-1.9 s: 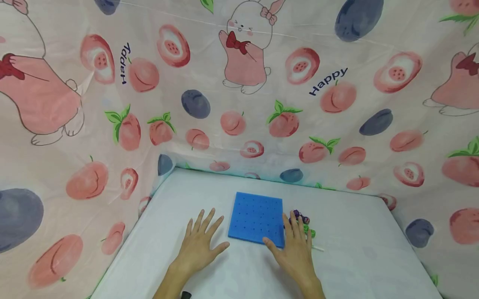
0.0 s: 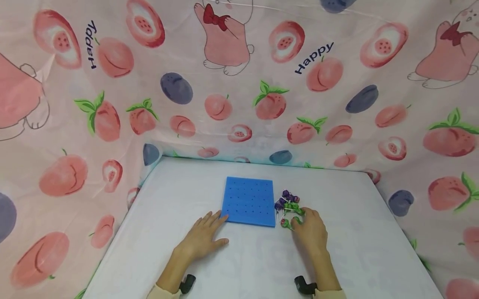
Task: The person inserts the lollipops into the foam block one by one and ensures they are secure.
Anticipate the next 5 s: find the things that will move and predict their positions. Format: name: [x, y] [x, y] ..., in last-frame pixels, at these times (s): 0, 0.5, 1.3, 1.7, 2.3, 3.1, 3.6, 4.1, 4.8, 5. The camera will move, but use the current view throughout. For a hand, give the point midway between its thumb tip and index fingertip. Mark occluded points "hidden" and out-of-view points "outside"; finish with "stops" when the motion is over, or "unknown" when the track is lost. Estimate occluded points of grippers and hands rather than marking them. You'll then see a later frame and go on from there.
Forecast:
green-wrapped lollipop: [296, 221] [298, 219] [298, 216] [296, 213] [287, 204] [276, 199] [271, 197] stops
right hand: [299, 214] [298, 221] [298, 218] [294, 211] [285, 202] [275, 197] [271, 197] [271, 197] [269, 200] [269, 200]

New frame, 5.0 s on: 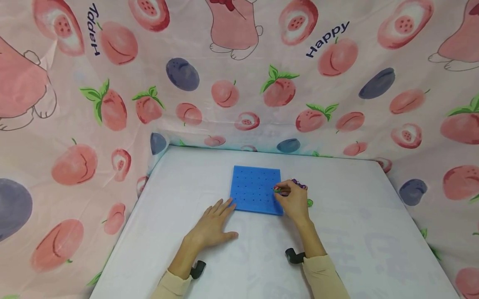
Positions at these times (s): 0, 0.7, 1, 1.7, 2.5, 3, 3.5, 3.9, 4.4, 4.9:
green-wrapped lollipop: [292, 211] [292, 211] [292, 211] [292, 211] [292, 211] [292, 210] [292, 210] [293, 207] [291, 202] [288, 198]
right hand: [277, 190] [277, 190] [277, 190] [286, 190] [293, 200] [292, 208] [292, 210] [292, 207] [287, 200] [284, 197]

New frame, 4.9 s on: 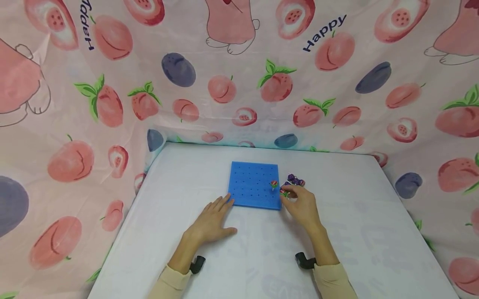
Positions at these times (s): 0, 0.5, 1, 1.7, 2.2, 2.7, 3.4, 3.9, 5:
green-wrapped lollipop: [286, 194] [281, 190] [278, 188] stops
right hand: [282, 192] [279, 190] [278, 188] [277, 189] [276, 190] [276, 190] [276, 191] [282, 186] [304, 194]

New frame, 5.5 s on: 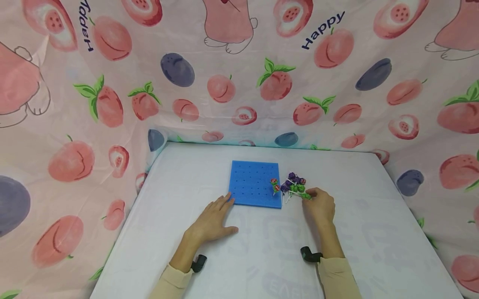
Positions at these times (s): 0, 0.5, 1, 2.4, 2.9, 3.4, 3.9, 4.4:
green-wrapped lollipop: [307, 196] [308, 193] [308, 188] [290, 171] [281, 169] [276, 170] stops
right hand: [308, 195] [308, 192] [307, 186] [289, 170] [280, 167] [275, 168] [273, 169] [271, 169]

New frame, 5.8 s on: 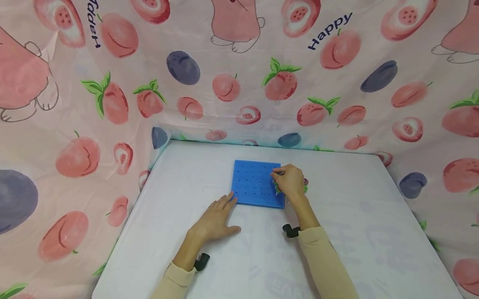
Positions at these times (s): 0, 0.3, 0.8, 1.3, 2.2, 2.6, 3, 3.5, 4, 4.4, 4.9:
right hand: [274, 172] [273, 172] [275, 170] [287, 172] [301, 184] [304, 187] [306, 187] [305, 188] [305, 188] [305, 185] [304, 180]

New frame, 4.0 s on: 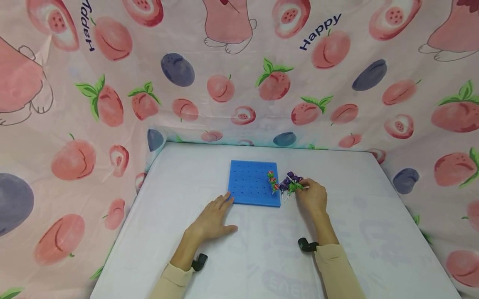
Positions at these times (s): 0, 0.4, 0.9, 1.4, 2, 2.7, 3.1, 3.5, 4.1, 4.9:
green-wrapped lollipop: [299, 186] [300, 184] [299, 179] [295, 172] [281, 167] [269, 173] [266, 172] [267, 172] [266, 172] [262, 173]
right hand: [301, 186] [300, 183] [299, 178] [295, 173] [281, 167] [268, 173] [265, 173] [263, 172] [262, 171] [258, 173]

